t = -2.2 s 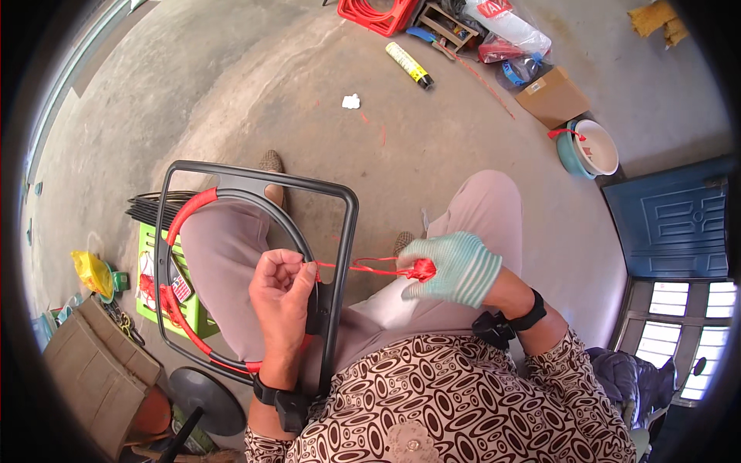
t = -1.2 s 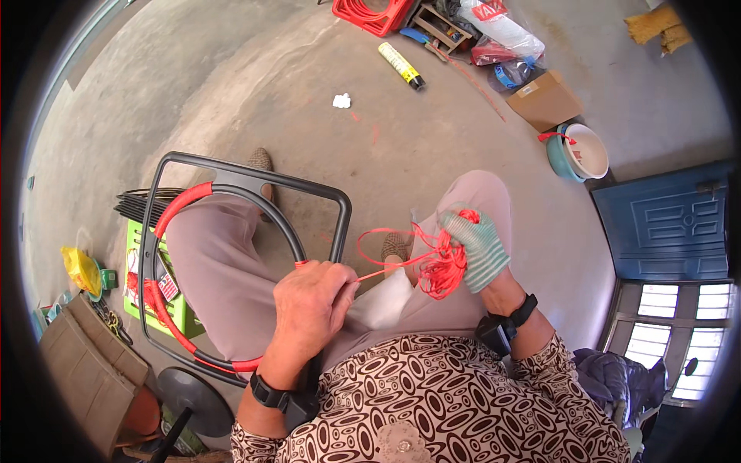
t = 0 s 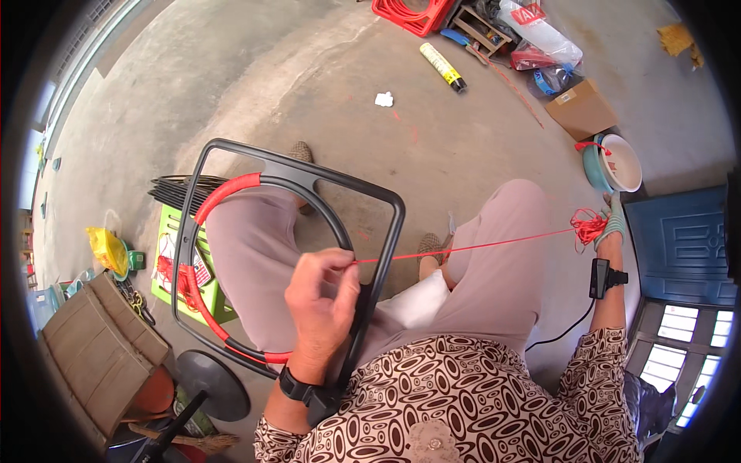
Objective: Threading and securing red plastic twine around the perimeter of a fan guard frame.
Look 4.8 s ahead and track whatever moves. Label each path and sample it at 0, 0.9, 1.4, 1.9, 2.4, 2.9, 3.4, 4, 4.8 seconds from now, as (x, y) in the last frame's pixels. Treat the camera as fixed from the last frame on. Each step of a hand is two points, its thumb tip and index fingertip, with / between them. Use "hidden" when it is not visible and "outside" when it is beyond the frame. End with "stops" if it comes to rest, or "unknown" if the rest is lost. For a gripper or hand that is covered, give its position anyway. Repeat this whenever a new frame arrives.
black fan guard frame with red-wrapped ring: (280, 266) (296, 263) (296, 259) (288, 268) (293, 267) (291, 268) (290, 265) (290, 270) (294, 265)
bundle of red plastic twine: (588, 227) (370, 243) (354, 216) (582, 201) (496, 222) (364, 268) (489, 178) (580, 199) (369, 262)
left hand: (347, 265)/(344, 259) (366, 282)/(368, 284) (344, 254)/(370, 264) (337, 266)/(358, 271) (359, 277)/(358, 284) (353, 269)/(360, 287) (349, 275)/(370, 279) (352, 272)/(352, 275) (352, 272)/(365, 281)
right hand: (616, 191)/(604, 193) (367, 246)/(347, 226) (383, 182)/(367, 186) (597, 182)/(585, 178) (504, 202)/(493, 199) (351, 233)/(335, 239) (506, 158)/(488, 144) (572, 183)/(558, 180) (361, 278)/(350, 266)

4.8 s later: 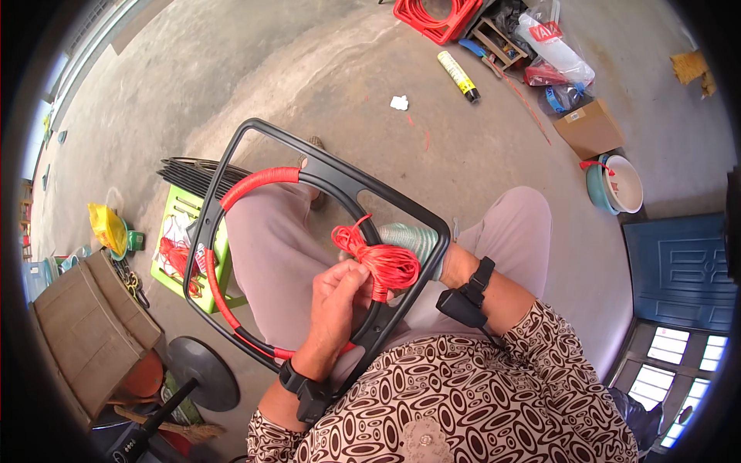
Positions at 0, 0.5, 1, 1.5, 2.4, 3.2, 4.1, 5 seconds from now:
bundle of red plastic twine: (380, 259) (362, 230) (352, 241) (398, 234) (448, 226) (521, 224) (398, 176) (406, 248)
left hand: (363, 268)/(374, 278) (381, 282)/(388, 279) (382, 283)/(388, 279) (382, 283)/(389, 279) (372, 278)/(379, 276) (364, 271)/(365, 275) (363, 266)/(382, 270) (373, 270)/(375, 278)
right hand: (372, 275)/(360, 262) (401, 193)/(388, 194) (373, 210)/(353, 217) (398, 252)/(399, 244) (454, 202)/(439, 206) (527, 200)/(512, 200) (433, 167)/(410, 172) (416, 247)/(397, 229)

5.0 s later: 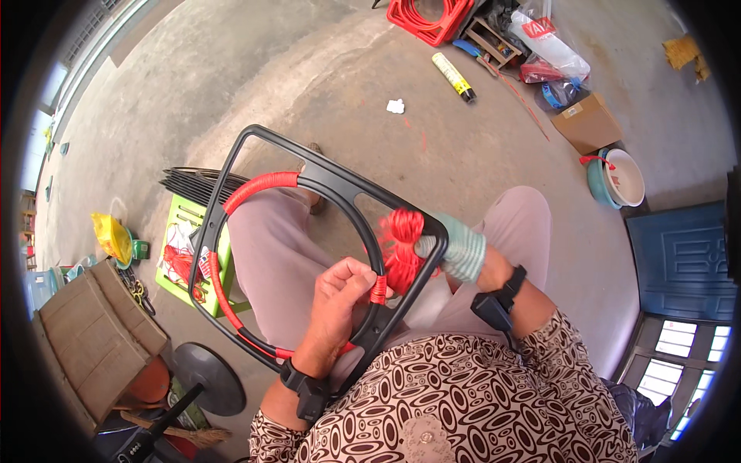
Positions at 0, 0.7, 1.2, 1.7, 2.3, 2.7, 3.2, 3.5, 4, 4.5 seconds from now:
bundle of red plastic twine: (402, 248) (354, 218) (561, 211) (519, 213) (378, 258) (387, 187) (531, 229) (456, 238) (378, 253) (479, 196)
left hand: (369, 270)/(372, 278) (361, 264)/(377, 270) (367, 267)/(382, 272) (370, 267)/(372, 274) (360, 262)/(377, 271) (360, 263)/(379, 267) (370, 264)/(384, 270) (371, 265)/(374, 271) (357, 261)/(372, 271) (367, 267)/(383, 271)
right hand: (411, 246)/(394, 229) (388, 179)/(374, 190) (567, 189)/(551, 176) (530, 195)/(513, 192) (363, 233)/(352, 241) (412, 175)/(402, 183) (538, 193)/(520, 195) (465, 216)/(446, 214) (365, 227)/(348, 231) (493, 162)/(468, 163)

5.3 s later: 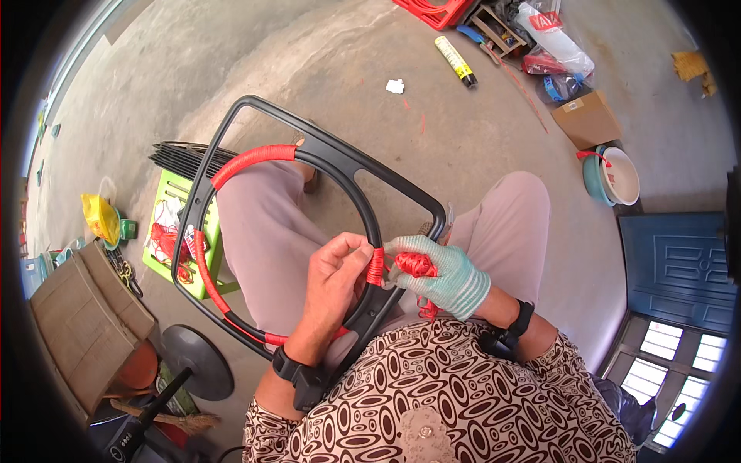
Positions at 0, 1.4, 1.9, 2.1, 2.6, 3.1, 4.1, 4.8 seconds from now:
black fan guard frame with red-wrapped ring: (296, 238) (299, 257) (298, 255) (295, 254) (313, 249) (321, 248) (315, 247) (311, 248)
bundle of red plastic twine: (417, 271) (488, 248) (485, 248) (492, 219) (462, 240) (385, 253) (561, 227) (537, 220)
left hand: (368, 245)/(375, 251) (359, 277)/(363, 276) (367, 266)/(367, 267) (358, 267)/(358, 267) (371, 278)/(374, 285) (379, 262)/(379, 280) (379, 260)/(387, 263) (375, 261)/(376, 267)
right hand: (398, 281)/(394, 244) (519, 192)/(498, 198) (519, 205)/(503, 212) (533, 190)/(520, 194) (468, 232)/(458, 212) (369, 231)/(363, 191) (586, 192)/(563, 194) (560, 192)/(540, 191)

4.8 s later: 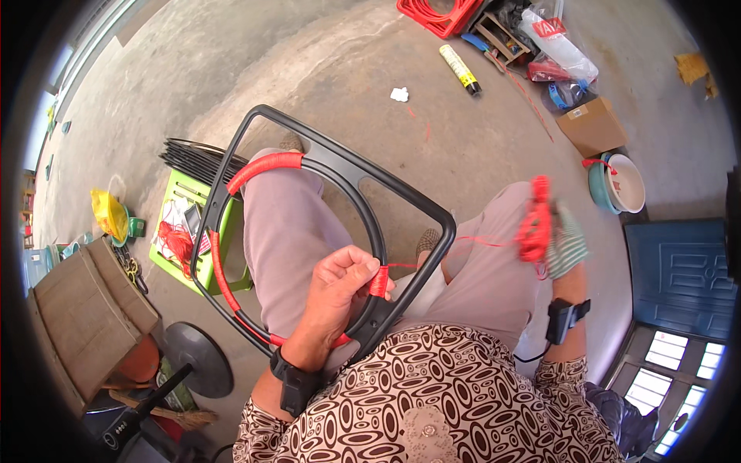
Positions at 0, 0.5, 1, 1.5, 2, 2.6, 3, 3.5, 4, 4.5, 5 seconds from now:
bundle of red plastic twine: (536, 225) (386, 251) (496, 180) (578, 214) (504, 220) (414, 228) (414, 228) (397, 241) (386, 250) (547, 236) (439, 265)
left hand: (371, 260)/(373, 266) (385, 260)/(393, 269) (366, 256)/(390, 264) (373, 256)/(374, 258) (371, 262)/(375, 269) (378, 266)/(383, 270) (374, 267)/(379, 274) (349, 264)/(349, 265) (334, 303)/(337, 300) (350, 257)/(352, 260) (361, 262)/(362, 265)
right hand: (560, 198)/(540, 196) (385, 224)/(366, 226) (524, 165)/(503, 158) (602, 181)/(581, 172) (524, 221)/(513, 200) (524, 190)/(515, 158) (451, 202)/(448, 158) (449, 226)/(452, 171) (388, 253)/(390, 240) (548, 227)/(539, 206) (444, 264)/(428, 239)

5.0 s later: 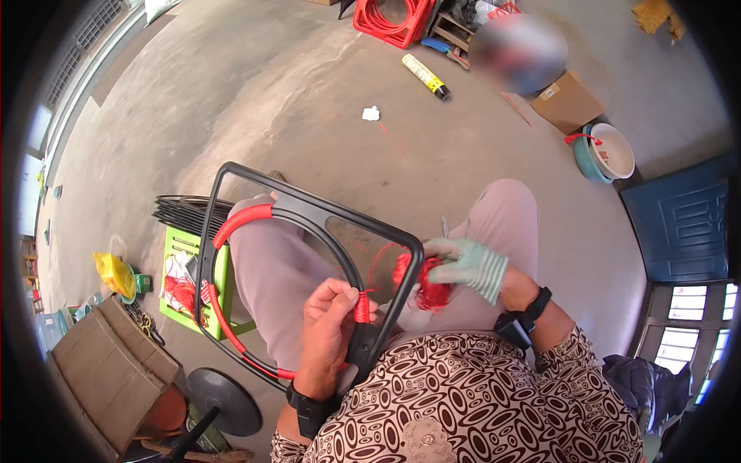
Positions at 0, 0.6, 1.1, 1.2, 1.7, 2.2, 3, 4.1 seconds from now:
black fan guard frame with red-wrapped ring: (301, 282) (306, 280) (304, 281) (303, 281) (295, 284) (272, 294) (282, 290) (299, 284)
bundle of red plastic twine: (424, 280) (367, 280) (348, 258) (340, 252) (381, 292) (505, 266) (525, 275) (430, 294)
left hand: (350, 290)/(351, 294) (361, 289)/(372, 278) (340, 284)/(363, 291) (338, 284)/(368, 291) (344, 287)/(354, 297) (310, 287)/(316, 292) (342, 295)/(327, 277) (380, 304)/(384, 307)
right hand: (430, 277)/(412, 256) (381, 235)/(371, 229) (407, 186)/(393, 191) (412, 186)/(396, 191) (407, 293)/(408, 286) (515, 258)/(488, 231) (549, 270)/(524, 259) (412, 312)/(410, 290)

